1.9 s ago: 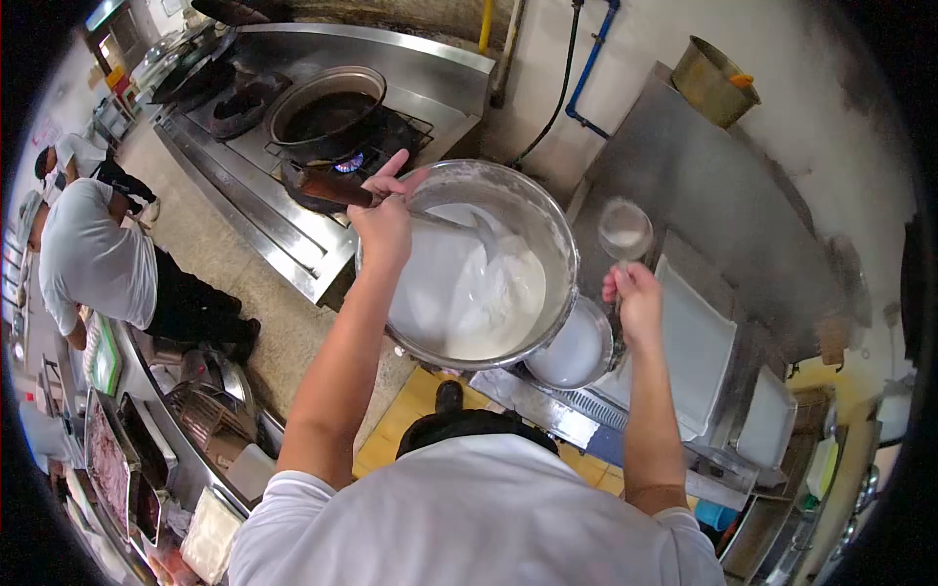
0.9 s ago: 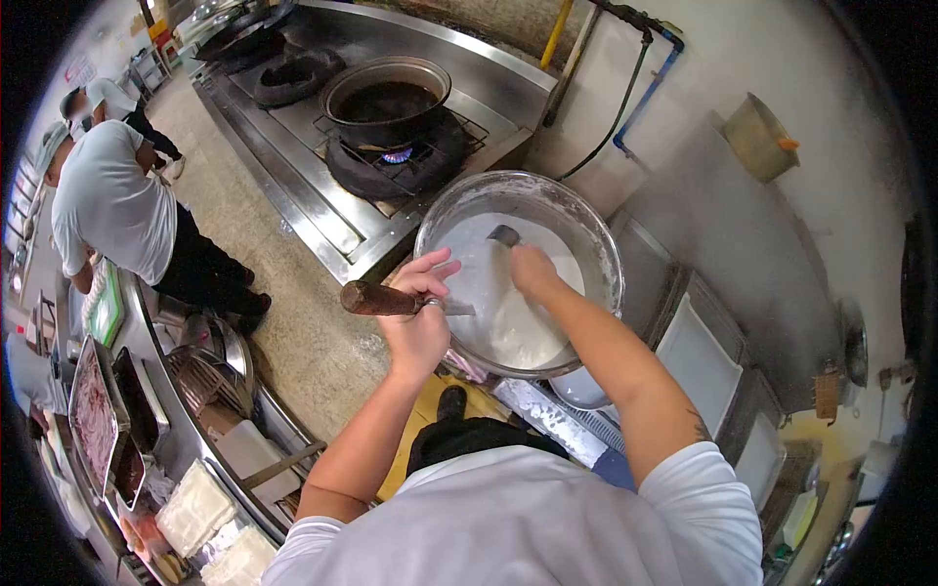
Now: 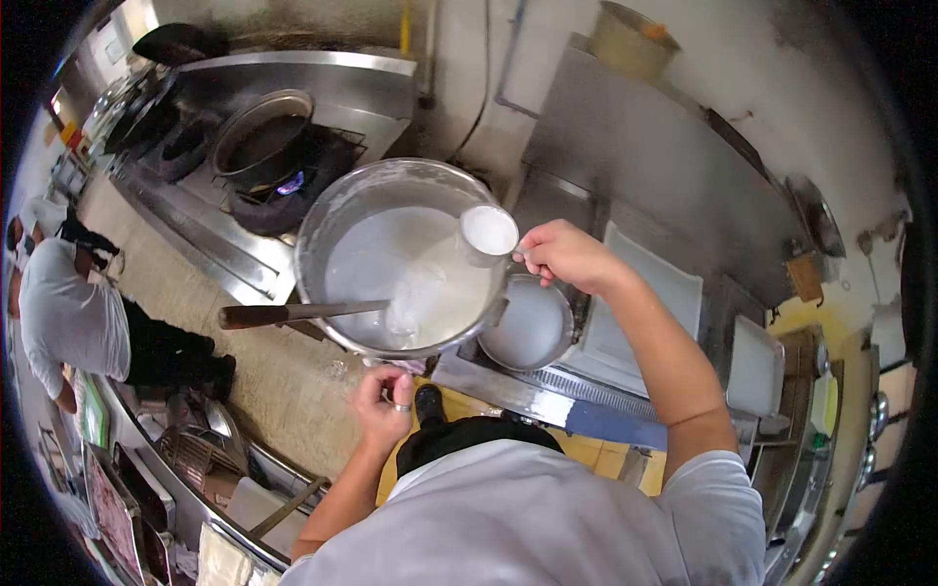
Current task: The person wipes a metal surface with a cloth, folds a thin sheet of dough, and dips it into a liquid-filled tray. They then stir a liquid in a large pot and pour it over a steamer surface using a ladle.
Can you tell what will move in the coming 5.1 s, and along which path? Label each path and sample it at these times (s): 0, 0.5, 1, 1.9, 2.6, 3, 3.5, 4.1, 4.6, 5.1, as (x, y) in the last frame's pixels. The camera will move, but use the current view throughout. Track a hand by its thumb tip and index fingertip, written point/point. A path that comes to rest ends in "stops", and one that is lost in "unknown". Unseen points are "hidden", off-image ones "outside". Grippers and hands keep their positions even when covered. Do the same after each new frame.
small metal measuring cup with handle: (488, 234) (662, 296) (677, 315) (669, 337) (693, 285) (715, 294) (708, 311) (675, 300) (536, 334) (515, 335)
left hand: (404, 374)/(398, 375) (577, 363)/(574, 348) (608, 380)/(605, 369) (568, 363)/(568, 354) (602, 356)/(602, 346) (644, 348)/(630, 319) (654, 309)/(639, 284) (545, 340)/(537, 334) (524, 429)/(517, 413) (438, 571)/(423, 564)
right hand: (528, 258)/(525, 268) (676, 326)/(677, 330) (675, 335)/(675, 339) (670, 362)/(671, 366) (692, 312)/(694, 302) (705, 334)/(708, 315) (705, 354)/(709, 332) (680, 341)/(678, 322) (547, 362)/(540, 355) (469, 513)/(451, 501)

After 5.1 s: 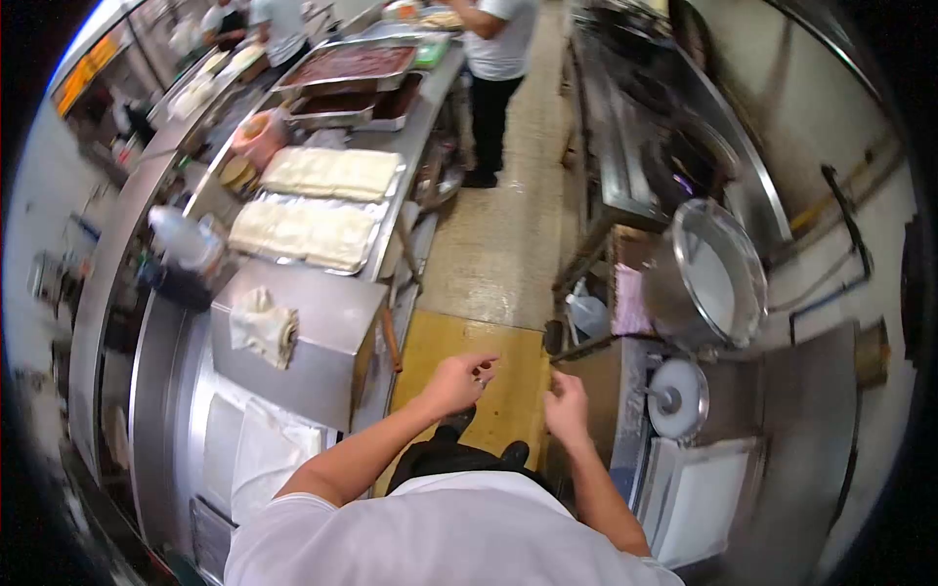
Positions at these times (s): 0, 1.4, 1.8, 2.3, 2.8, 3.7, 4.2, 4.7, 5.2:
stainless steel steamer lid: (298, 340) (370, 321) (623, 433) (712, 547) (726, 529) (724, 497) (721, 497) (715, 510) (715, 510)
crumpled off-white rag: (264, 325) (341, 315) (617, 432) (736, 542) (752, 535) (747, 499) (740, 500) stops
left hand: (492, 373)/(494, 357) (371, 390)/(370, 374) (584, 509)/(594, 493) (663, 553)/(679, 543) (681, 485)/(693, 476) (685, 454)/(693, 445) (697, 468)/(706, 459) (675, 480)/(686, 467) (579, 536)/(585, 515)
right hand: (549, 394)/(558, 374) (367, 336)/(377, 319) (625, 474)/(645, 471) (726, 560)/(729, 566) (748, 544)/(748, 551) (747, 506)/(745, 516) (740, 503)/(740, 512) (687, 499)/(701, 497) (591, 538)/(601, 526)

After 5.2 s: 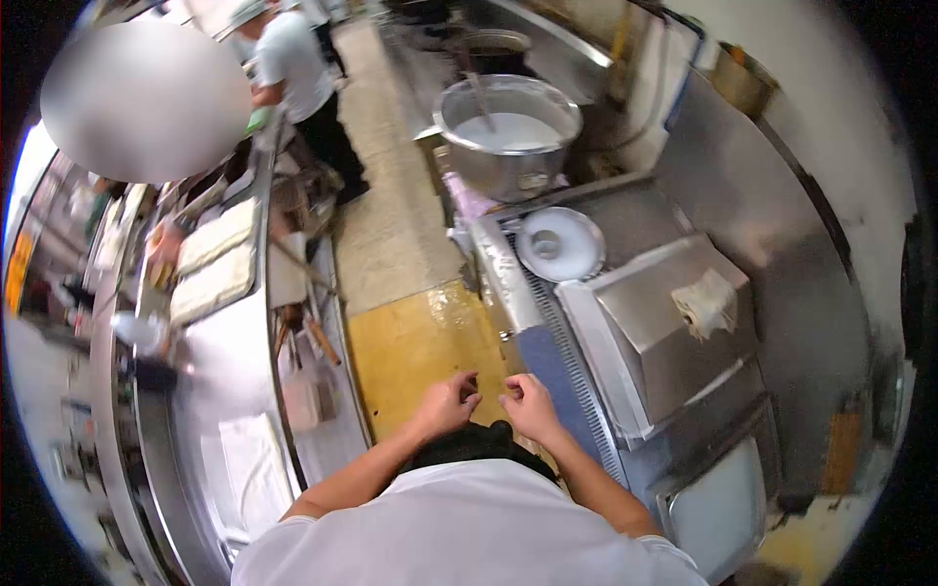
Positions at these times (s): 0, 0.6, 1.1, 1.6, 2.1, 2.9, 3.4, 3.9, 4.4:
large thin white steaming cloth: (255, 472) (255, 472) (255, 490) (242, 498) (282, 467) (450, 513) outside outside (735, 518)
left hand: (478, 396)/(475, 374) (318, 455)/(309, 441) (288, 528)/(284, 529) (258, 527)/(255, 530) (305, 505)/(320, 509) (381, 527)/(392, 519) outside (816, 508)/(832, 482) (701, 519)/(699, 510)
right hand: (502, 398)/(509, 383) (339, 445)/(340, 430) (275, 500)/(272, 490) (235, 448)/(233, 448) (308, 392)/(310, 394) (503, 545)/(503, 535) outside unknown

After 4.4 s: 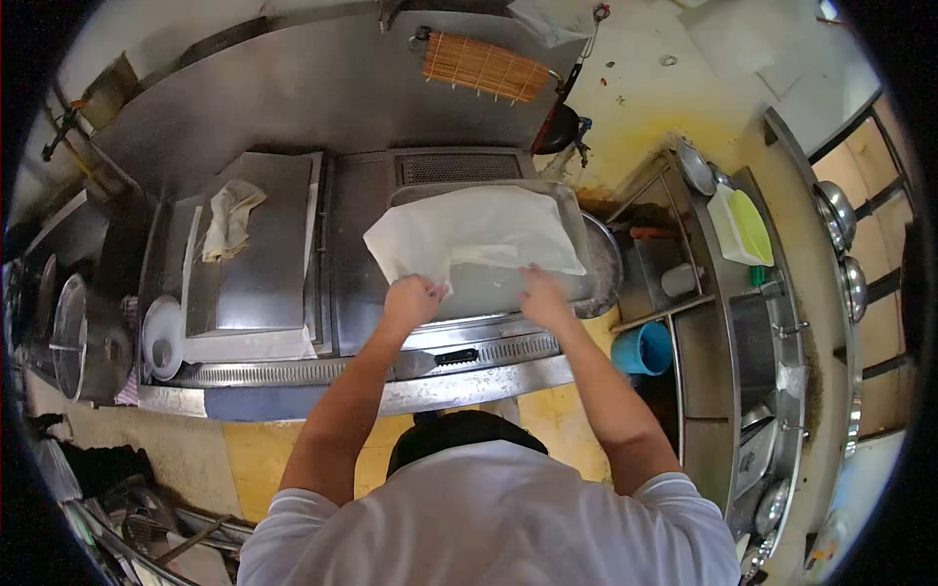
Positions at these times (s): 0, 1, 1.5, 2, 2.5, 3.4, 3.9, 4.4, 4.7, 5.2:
large thin white steaming cloth: (476, 237) (503, 229) (526, 239) (526, 242) (528, 245) (517, 260) (500, 268) (546, 257) (510, 269) (502, 269)
left hand: (443, 290)/(431, 289) (483, 263)/(482, 258) (467, 189)/(474, 173) (451, 224)/(460, 206) (466, 233)/(475, 215) (439, 226)/(447, 209) (427, 270)/(424, 268) (520, 224)/(520, 218) (428, 242)/(438, 220) (426, 261)/(423, 261)
right hand: (520, 295)/(522, 269) (512, 244)/(506, 236) (547, 253)/(539, 245) (549, 253)/(543, 245) (542, 249)/(533, 234) (539, 247)/(533, 236) (546, 270)/(545, 266) (519, 248)/(508, 247) (557, 267)/(551, 262) (549, 265)/(547, 260)

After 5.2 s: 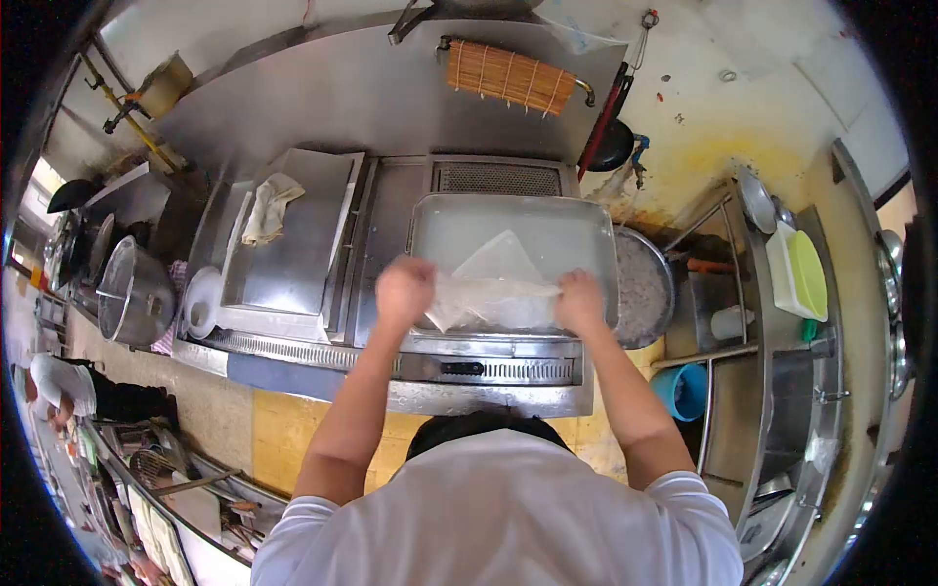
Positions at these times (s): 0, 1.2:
left hand: (425, 272)/(425, 271) (402, 240)/(411, 224)

